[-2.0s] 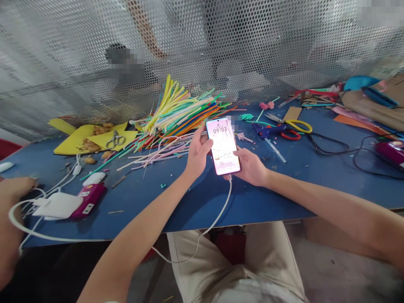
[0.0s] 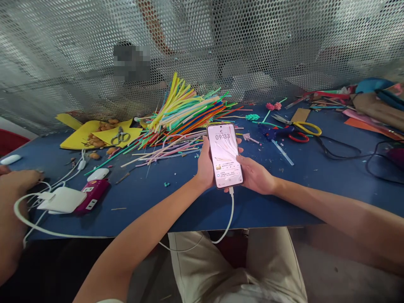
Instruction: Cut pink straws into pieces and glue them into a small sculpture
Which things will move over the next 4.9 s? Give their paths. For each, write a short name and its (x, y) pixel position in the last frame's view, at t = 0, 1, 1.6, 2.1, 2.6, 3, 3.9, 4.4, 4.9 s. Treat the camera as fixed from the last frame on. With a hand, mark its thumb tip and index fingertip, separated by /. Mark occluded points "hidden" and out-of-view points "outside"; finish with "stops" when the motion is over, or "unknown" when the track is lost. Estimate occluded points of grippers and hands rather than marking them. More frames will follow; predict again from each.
smartphone: (225, 156) (225, 156) (225, 157) (226, 157) (226, 156) (225, 155) (95, 194) hidden hidden
white charging cable: (208, 239) (208, 239) (209, 239) (209, 239) (211, 246) (211, 250) (99, 286) (91, 273) (83, 260)
left hand: (204, 134)/(234, 133) (206, 135)/(233, 133) (207, 135)/(233, 132) (206, 135)/(233, 132) (202, 134)/(234, 137) (205, 133)/(236, 137) (118, 178)/(98, 183) unknown
right hand: (234, 156)/(218, 156) (233, 159)/(220, 155) (233, 157)/(219, 155) (237, 151)/(219, 150) (247, 144)/(218, 149) (248, 143)/(219, 147) (244, 145)/(226, 165) (238, 156)/(242, 170) (245, 145)/(245, 155)

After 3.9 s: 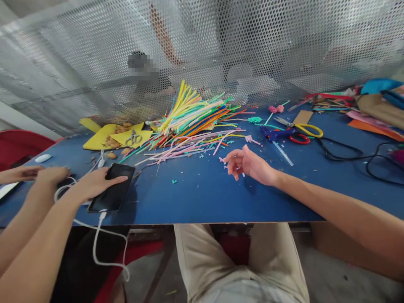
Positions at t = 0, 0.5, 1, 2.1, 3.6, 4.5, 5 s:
smartphone: (114, 188) hidden hidden (128, 189) stops
white charging cable: (117, 265) (111, 254) (105, 242) stops
pink straw sculpture: (251, 140) (251, 140) hidden (251, 139) (246, 137) (238, 145) (240, 148)
right hand: (243, 146)/(227, 163) (237, 155)/(241, 168) (243, 146)/(244, 154) (256, 138)/(258, 138) (258, 139)/(256, 139) (248, 144)/(246, 145) (248, 147)/(249, 153)

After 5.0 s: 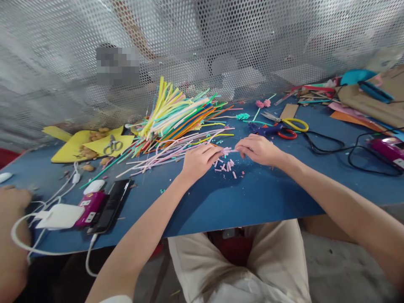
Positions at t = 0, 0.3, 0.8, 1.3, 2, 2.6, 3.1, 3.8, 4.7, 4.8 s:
pink straw sculpture: (229, 151) (229, 150) (223, 141) (225, 142) (238, 162) (234, 173) (235, 175) (237, 170) (230, 167) (232, 167)
short pink straw piece: (234, 175) (234, 175) (234, 175) (235, 160) (232, 154) (230, 158) (232, 157) (232, 154) (220, 145) (223, 146)
dark blue hot glue gun: (268, 130) (268, 130) (268, 130) (268, 130) (268, 130) (268, 130) (268, 130) (263, 130) (260, 134) (260, 135)
left hand: (222, 156)/(222, 151) (221, 154)/(222, 149) (214, 147)/(216, 143) (215, 148)/(216, 145) (228, 163)/(227, 160) (227, 166)/(225, 159) (228, 161)/(225, 158) (226, 158)/(226, 155) (214, 151)/(213, 147) (216, 151)/(215, 149)
right hand: (238, 149)/(239, 155) (241, 147)/(237, 152) (236, 172)/(231, 171) (238, 160)/(237, 161) (238, 156)/(239, 148) (236, 160)/(229, 145) (261, 126)/(256, 118) (269, 135)/(261, 127) (261, 135)/(255, 145) (260, 136)/(256, 150)

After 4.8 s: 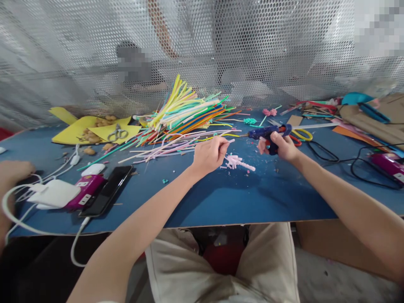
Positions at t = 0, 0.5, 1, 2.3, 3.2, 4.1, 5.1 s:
pink straw sculpture: (239, 162) (241, 160) (241, 161) (242, 163) (244, 165) (252, 175) (253, 163)
short pink straw piece: (232, 141) (233, 141) (233, 142) (234, 143) (241, 150) (242, 158) hidden
left hand: (226, 145)/(225, 143) (228, 146)/(226, 143) (229, 146)/(226, 144) (228, 147)/(227, 146) (234, 152)/(234, 151) (237, 159)/(237, 159) (241, 166)/(239, 154)
right hand: (271, 134)/(263, 149) (267, 137)/(268, 152) (267, 138)/(269, 151) (267, 137)/(269, 152) (274, 136)/(271, 125) (245, 162)/(244, 157) (247, 148)/(243, 149)

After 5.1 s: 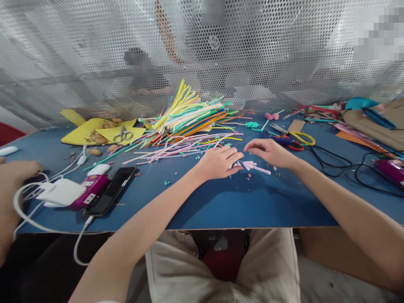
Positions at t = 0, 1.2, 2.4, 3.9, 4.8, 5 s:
pink straw sculpture: (254, 167) (245, 148) (246, 150) (245, 148) (242, 139) (242, 140)
left hand: (243, 170)/(241, 157) (233, 152)/(237, 148) (235, 155)/(240, 149) (233, 152)/(238, 147) (230, 146)/(231, 142) (231, 146)/(231, 143)
right hand: (249, 152)/(245, 153) (258, 142)/(257, 142) (250, 151)/(252, 153) (254, 150)/(253, 145) (255, 142)/(255, 144) (252, 145)/(253, 147)

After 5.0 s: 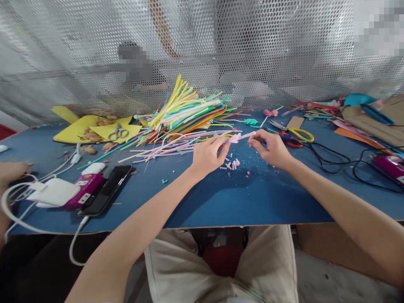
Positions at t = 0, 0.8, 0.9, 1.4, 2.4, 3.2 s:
pink straw sculpture: (241, 137) (243, 143) (243, 143) (236, 132) (241, 132) (258, 187)
left hand: (229, 144)/(229, 140) (233, 149)/(233, 147) (233, 149)/(234, 145) (224, 140)/(226, 138) (232, 143)/(230, 142) (243, 169)/(247, 163)
right hand: (251, 142)/(251, 144) (247, 145)/(246, 145) (246, 145)/(246, 145) (256, 135)/(256, 139) (245, 150)/(244, 152) (250, 168)/(244, 156)

